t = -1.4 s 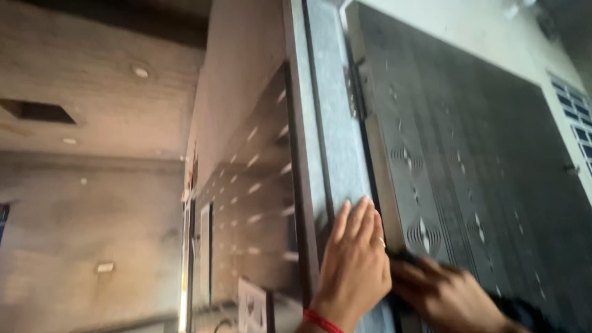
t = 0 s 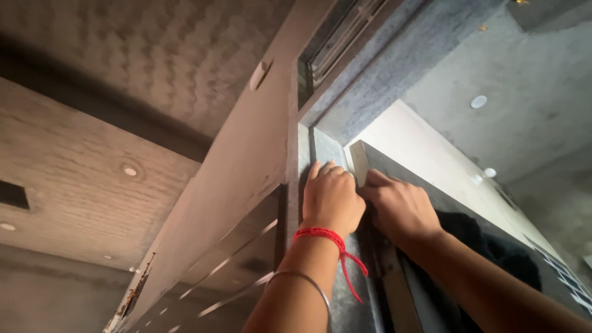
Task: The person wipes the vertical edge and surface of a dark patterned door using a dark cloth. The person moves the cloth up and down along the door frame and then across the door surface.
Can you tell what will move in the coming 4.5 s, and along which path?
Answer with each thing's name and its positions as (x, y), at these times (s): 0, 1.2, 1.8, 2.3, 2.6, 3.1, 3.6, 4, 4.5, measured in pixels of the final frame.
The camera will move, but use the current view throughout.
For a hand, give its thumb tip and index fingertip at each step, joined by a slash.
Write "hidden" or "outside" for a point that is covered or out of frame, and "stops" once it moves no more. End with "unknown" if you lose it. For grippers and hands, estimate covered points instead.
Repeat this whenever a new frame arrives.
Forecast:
dark cloth: (476, 254) (444, 215) (425, 205) (464, 241) (439, 232) (451, 222) (447, 222) (430, 213) (441, 258)
left hand: (351, 191)/(349, 189) (354, 145)/(349, 148) (351, 147)/(349, 152) (346, 136)/(340, 134) (347, 144)/(345, 134) (351, 145)/(346, 129) (349, 141)/(344, 131) (348, 141)/(343, 130) (342, 184)/(339, 165)
right hand: (373, 206)/(358, 193) (368, 158)/(362, 146) (354, 137)/(347, 134) (383, 195)/(371, 178) (363, 144)/(366, 141) (370, 160)/(367, 156) (372, 159)/(364, 152) (359, 141)/(361, 136) (375, 198)/(352, 183)

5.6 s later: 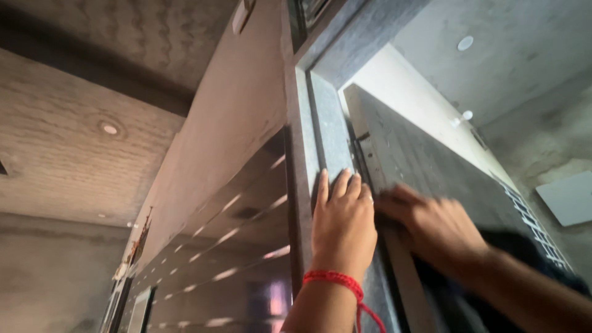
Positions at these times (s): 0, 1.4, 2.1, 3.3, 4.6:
dark cloth: (481, 287) outside outside outside outside
left hand: (364, 205)/(364, 183) (373, 225)/(365, 208) (378, 294)/(369, 254) (407, 318)/(395, 278) (400, 308)/(386, 271)
right hand: (402, 231)/(375, 202) outside/(402, 318) outside/(385, 327) outside outside

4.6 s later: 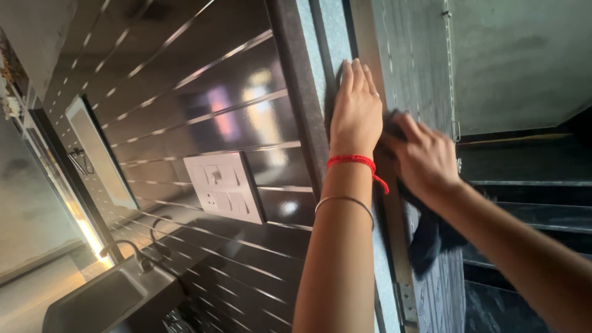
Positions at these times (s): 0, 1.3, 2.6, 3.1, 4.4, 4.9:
dark cloth: (426, 217) outside outside outside outside outside
left hand: (375, 97)/(363, 65) (372, 239)/(366, 205) (370, 240)/(369, 206) (371, 244)/(368, 209) (377, 246)/(370, 215) (366, 239)/(362, 209)
right hand: (400, 160)/(383, 135) (411, 289)/(379, 266) outside/(394, 327) (390, 332)/(387, 309) outside/(398, 315) outside/(410, 318)

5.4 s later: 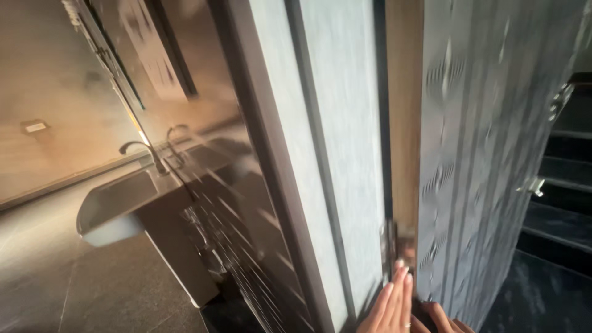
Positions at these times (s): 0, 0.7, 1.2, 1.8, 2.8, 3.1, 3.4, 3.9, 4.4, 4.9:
dark cloth: (423, 316) (440, 318) (427, 281) outside outside (435, 332) outside outside outside outside
left hand: (404, 301)/(399, 266) (382, 244)/(372, 197) (373, 240)/(375, 196) (372, 247)/(372, 206) (379, 290)/(380, 253) (379, 298)/(380, 260) (379, 298)/(380, 264) (379, 301)/(379, 265) (380, 301)/(378, 262) (384, 302)/(382, 264)
right hand: (421, 320)/(408, 303) (400, 241)/(397, 215) (399, 215)/(386, 189) (408, 321)/(390, 287) (409, 330)/(389, 297) (413, 281)/(393, 255) (406, 285)/(392, 259) outside (414, 330)/(397, 300) (413, 324)/(395, 299)

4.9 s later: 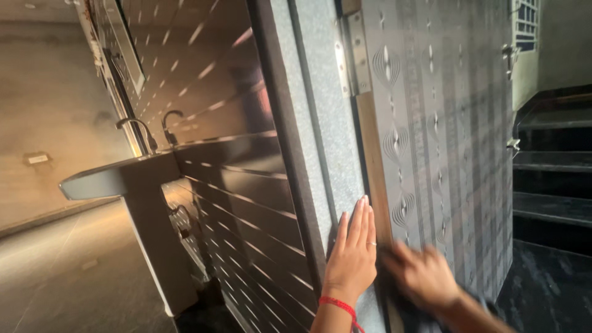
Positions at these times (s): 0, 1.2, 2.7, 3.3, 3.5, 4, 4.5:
dark cloth: (421, 310) (393, 187) (410, 223) (412, 282) (417, 311) (410, 303) outside
left hand: (371, 242)/(367, 205) (352, 139)/(351, 102) (363, 172)/(352, 119) (368, 204)/(358, 158) (377, 246)/(368, 206) (377, 260)/(368, 209) (388, 269)/(374, 223)
right hand: (401, 280)/(384, 256) (386, 151)/(370, 123) (385, 184)/(369, 164) (392, 250)/(369, 218) (397, 277)/(376, 245) (394, 257)/(379, 234) (405, 320)/(380, 292)

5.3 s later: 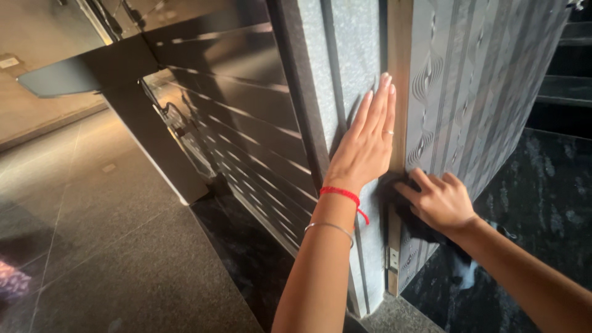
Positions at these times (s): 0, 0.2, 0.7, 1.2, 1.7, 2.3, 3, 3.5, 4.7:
dark cloth: (427, 229) (422, 194) (423, 243) (426, 199) (428, 241) (434, 209) (442, 39) (444, 155) (421, 206)
left hand: (389, 129)/(388, 87) (385, 129)/(389, 86) (388, 127)/(393, 80) (390, 126)/(395, 80) (393, 125)/(393, 81) (400, 128)/(407, 82) (374, 17)/outside (370, 19)/outside (388, 207)/(392, 179)
right hand: (414, 205)/(397, 185) (415, 165)/(403, 138) (418, 223)/(400, 207) (420, 161)/(406, 131) (416, 216)/(398, 191) (424, 179)/(405, 154) outside (425, 119)/(405, 93) (419, 194)/(405, 171)

